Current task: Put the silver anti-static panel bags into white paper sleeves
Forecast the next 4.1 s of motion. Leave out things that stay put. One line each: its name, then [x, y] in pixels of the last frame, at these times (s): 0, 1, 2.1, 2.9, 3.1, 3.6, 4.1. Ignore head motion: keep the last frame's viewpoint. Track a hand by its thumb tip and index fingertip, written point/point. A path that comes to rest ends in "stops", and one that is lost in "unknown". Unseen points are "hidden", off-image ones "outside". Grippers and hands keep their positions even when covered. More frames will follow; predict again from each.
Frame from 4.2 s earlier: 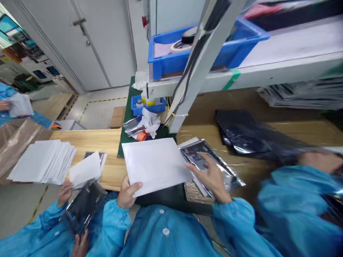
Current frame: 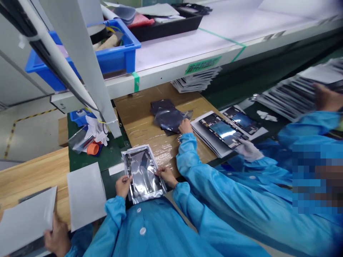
silver anti-static panel bag: [143, 173] [139, 175] [163, 186] [159, 191] [157, 191] [151, 179] [148, 172]
white paper sleeve: hidden hidden [124, 175] [128, 169] [128, 169] [123, 169] [118, 169]
left hand: [132, 176]/[128, 176] [126, 169]/[133, 172] [135, 189]/[136, 185] [135, 177]/[137, 176] [132, 181]/[137, 177] [127, 195]/[126, 192] [137, 201]/[138, 200]
right hand: [154, 173]/[158, 172] [148, 177]/[148, 173] [170, 186]/[170, 186] [164, 187]/[168, 188] [162, 184]/[165, 184] [155, 176]/[159, 177] [147, 177]/[149, 179]

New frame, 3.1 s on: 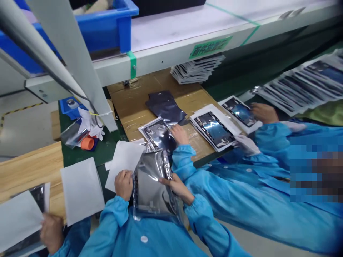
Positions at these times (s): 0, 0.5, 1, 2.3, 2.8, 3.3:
silver anti-static panel bag: [154, 186] [147, 174] [145, 167] [148, 167] [141, 176] [143, 176]
white paper sleeve: [124, 164] [119, 164] [114, 165] [130, 147] [112, 151] [116, 155]
left hand: [128, 176]/[133, 172] [123, 190]/[122, 187] [133, 196]/[134, 195] [125, 185]/[126, 188] [122, 165]/[122, 163] [127, 172]/[128, 168]
right hand: [159, 179]/[162, 179] [152, 171]/[156, 172] [143, 172]/[146, 174] [148, 167]/[149, 169] [137, 180]/[137, 175] [138, 180]/[138, 178]

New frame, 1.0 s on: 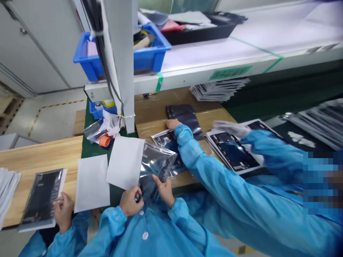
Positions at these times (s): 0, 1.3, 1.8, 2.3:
white paper sleeve: [126, 162] [143, 149] [130, 146] [133, 150]
left hand: [139, 196]/[140, 194] [134, 183]/[133, 186] [137, 160]/[137, 158] [140, 167]/[142, 164]
right hand: [153, 174]/[154, 177] [159, 169]/[159, 172] [147, 178]/[147, 174] [148, 178]/[148, 177]

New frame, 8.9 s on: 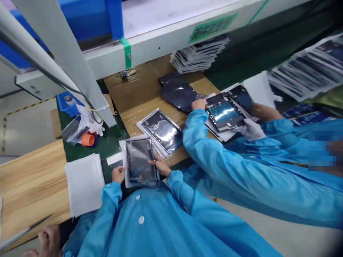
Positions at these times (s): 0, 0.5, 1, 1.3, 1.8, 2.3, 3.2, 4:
silver anti-static panel bag: [140, 161] [151, 163] [152, 167] [153, 171] [149, 178] [140, 170] [138, 162] [132, 165]
white paper sleeve: hidden [115, 164] [113, 158] [109, 158] [110, 157] [113, 160] [109, 159] [98, 159]
left hand: [124, 168]/[123, 168] [109, 171]/[107, 164] [106, 160]/[103, 153] [120, 170]/[121, 167] [121, 160]/[120, 162] [118, 181]/[115, 176] [127, 188]/[127, 192] [119, 164]/[119, 160]
right hand: [148, 161]/[149, 160] [158, 161]/[158, 158] [159, 163]/[160, 162] [159, 166]/[162, 165] [153, 172]/[156, 170] [143, 162]/[147, 160] unknown

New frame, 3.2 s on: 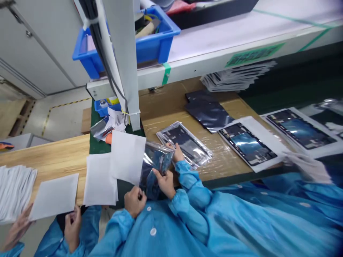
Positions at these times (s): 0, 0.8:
left hand: [140, 190]/[139, 194] [139, 163]/[141, 158]

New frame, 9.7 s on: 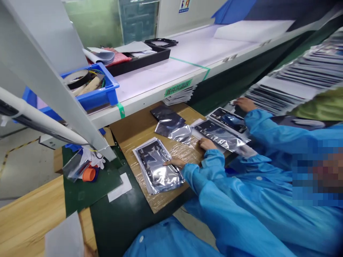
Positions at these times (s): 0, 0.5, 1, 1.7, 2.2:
silver anti-static panel bag: hidden [144, 197] [143, 198] [143, 199] [128, 205]

